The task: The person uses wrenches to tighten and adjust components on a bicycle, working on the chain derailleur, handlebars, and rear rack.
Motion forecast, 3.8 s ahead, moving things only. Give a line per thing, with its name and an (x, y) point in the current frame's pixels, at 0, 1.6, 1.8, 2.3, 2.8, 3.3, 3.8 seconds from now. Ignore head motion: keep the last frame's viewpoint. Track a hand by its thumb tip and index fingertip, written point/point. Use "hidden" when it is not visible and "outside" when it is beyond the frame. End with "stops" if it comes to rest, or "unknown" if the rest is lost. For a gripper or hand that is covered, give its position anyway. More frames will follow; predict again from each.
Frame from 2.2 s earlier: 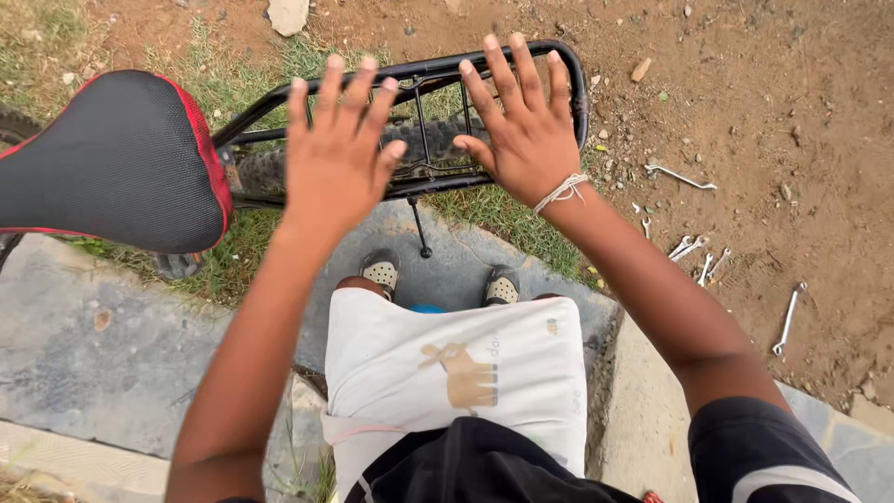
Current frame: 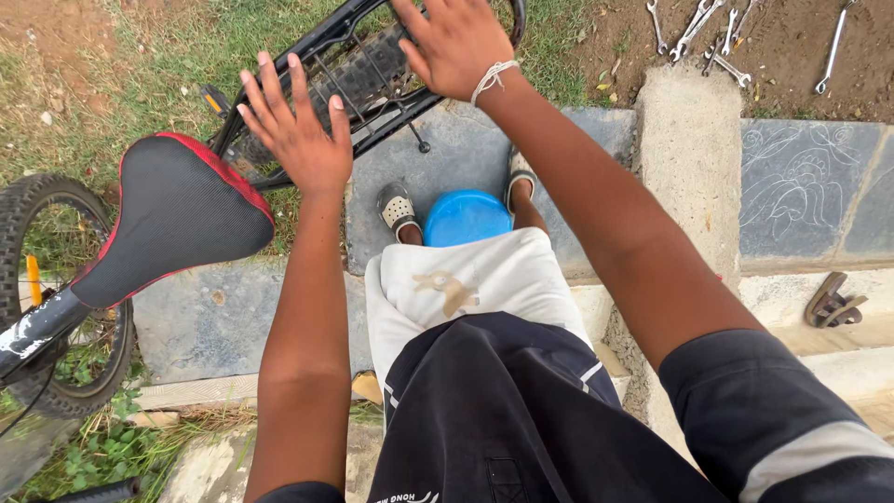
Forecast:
silver open-ended wrench: hidden (570, 101) (638, 114) outside outside outside outside
left hand: (334, 96)/(291, 55) (514, 92)/(487, 58) (556, 69)/(537, 30) (736, 46)/(712, 18) outside outside outside
right hand: (407, 42)/outside (573, 105)/(573, 106) (646, 127)/(642, 121) outside outside outside outside

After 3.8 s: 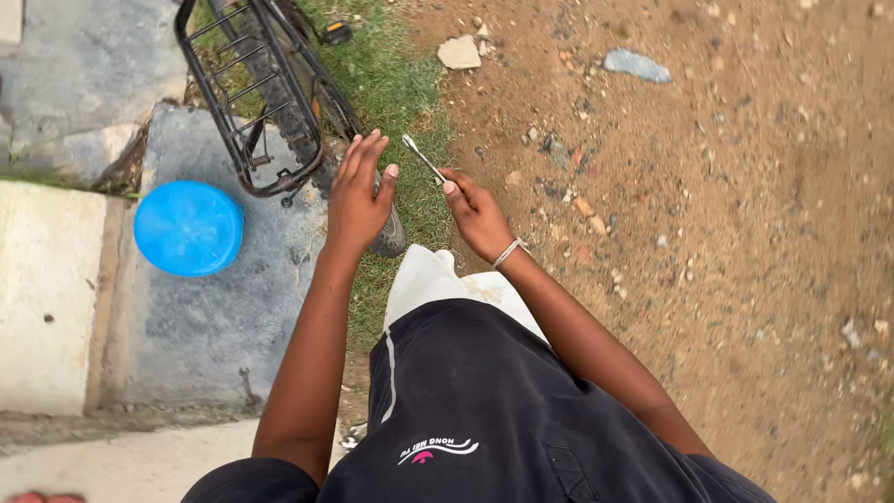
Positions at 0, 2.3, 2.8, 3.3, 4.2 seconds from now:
silver open-ended wrench: (429, 163) hidden (388, 150) stops
right hand: (445, 188)/(439, 176) (384, 129)/(380, 128) (399, 163)/(388, 147) (397, 156)/(387, 146) (389, 160)/(383, 146)

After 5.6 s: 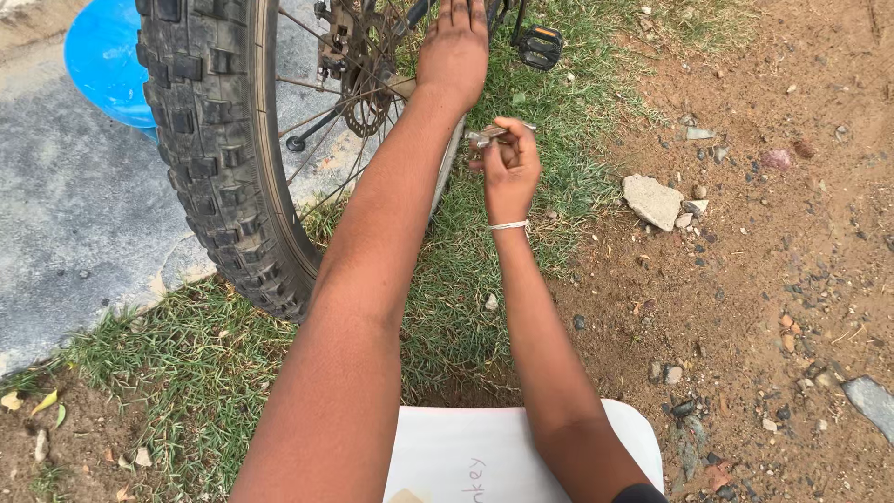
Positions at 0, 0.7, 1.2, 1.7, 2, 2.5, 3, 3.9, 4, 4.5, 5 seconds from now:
silver open-ended wrench: (496, 133) (475, 167) (477, 166) (476, 184) (466, 159) (468, 138) (446, 136) (438, 142) (434, 131) (451, 138) (439, 129)
left hand: (464, 45)/outside (465, 55)/(470, 45) unknown
right hand: (482, 139)/(495, 124) (480, 178)/(471, 140) (482, 157)/(477, 118) (475, 166)/(466, 144) (466, 149)/(467, 125) (470, 142)/(466, 116) (442, 140)/(454, 125) (442, 144)/(432, 143) (437, 151)/(423, 154) (454, 130)/(446, 140) (439, 139)/(428, 134)

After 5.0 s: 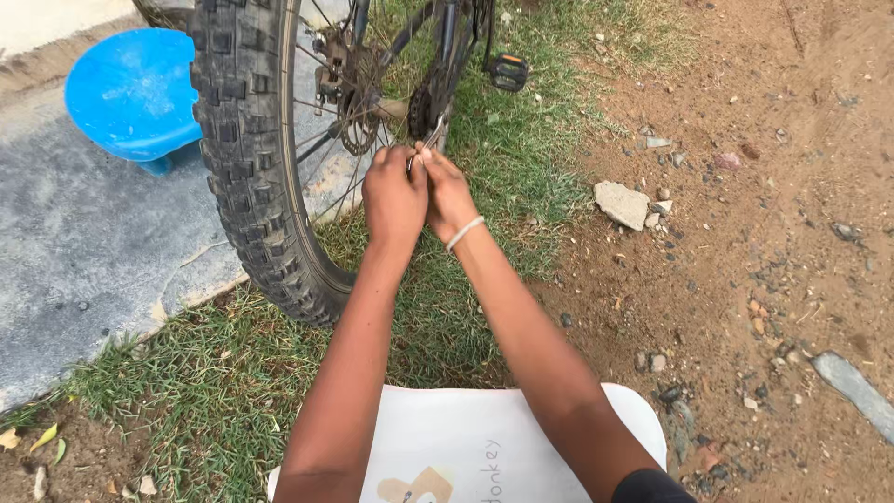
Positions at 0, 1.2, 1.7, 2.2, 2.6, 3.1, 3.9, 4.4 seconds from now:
silver open-ended wrench: (427, 145) (448, 145) (439, 145) (442, 152) (437, 145) (441, 150) (439, 142) (466, 156)
left hand: (417, 157)/(411, 149) (453, 164)/(445, 160) (436, 165)/(432, 160) (450, 166)/(441, 158) (427, 162)/(425, 151) (451, 174)/(442, 170) (433, 158)/(433, 146) (450, 194)/(452, 181)
right hand: (427, 155)/(417, 152) (437, 159)/(437, 134) (425, 163)/(425, 137) (433, 162)/(432, 138) (428, 160)/(430, 134) (435, 146)/(418, 160) (434, 138)/(416, 150) (452, 153)/(442, 158)

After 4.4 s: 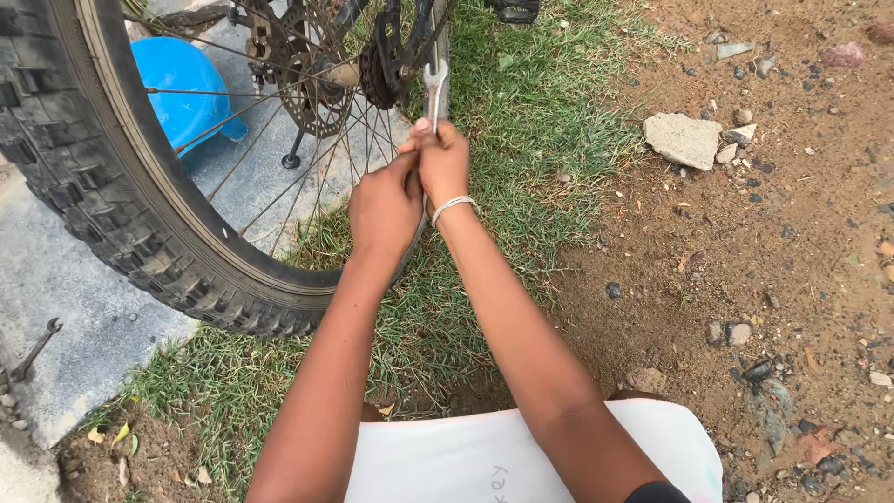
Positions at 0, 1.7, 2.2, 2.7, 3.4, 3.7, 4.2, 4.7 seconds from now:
silver open-ended wrench: (433, 116) (410, 90) (407, 80) (408, 87) (410, 95) (417, 107) (404, 88) (421, 101)
right hand: (420, 115)/(411, 123) (391, 107)/(396, 112) (393, 100)/(396, 104) (402, 104)/(400, 113) (408, 113)/(406, 128) (418, 130)/(418, 136) (392, 126)/(398, 129) (396, 134)/(398, 140)

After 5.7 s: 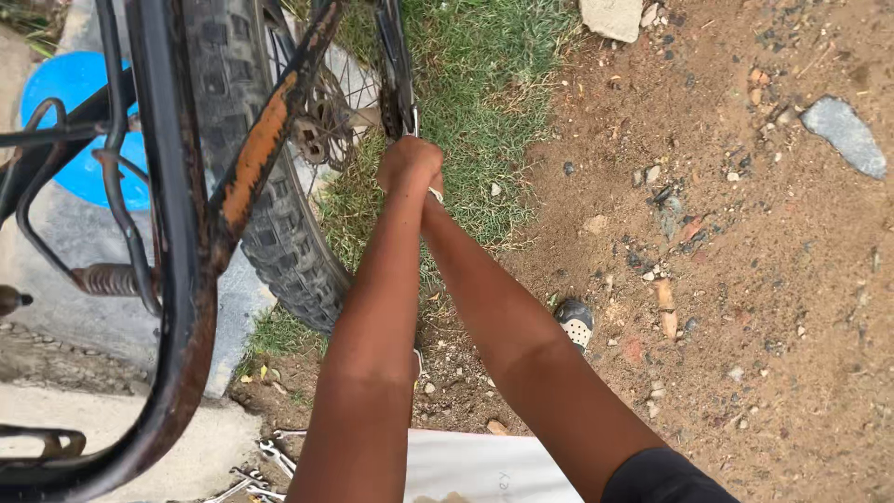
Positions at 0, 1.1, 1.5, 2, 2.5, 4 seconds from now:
silver open-ended wrench: (415, 137) (411, 129) (413, 135) (422, 119) (422, 118) (410, 135)
left hand: (429, 155)/(425, 162) (426, 140)/(418, 152) (421, 128)/(433, 144) (438, 122)/(443, 137) (457, 117)/(451, 132) (441, 160)/(429, 160)
right hand: (394, 164)/(403, 165) (398, 165)/(415, 158) (428, 166)/(416, 166) (443, 134)/(431, 158) (447, 163)/(457, 137) (394, 190)/(397, 166)

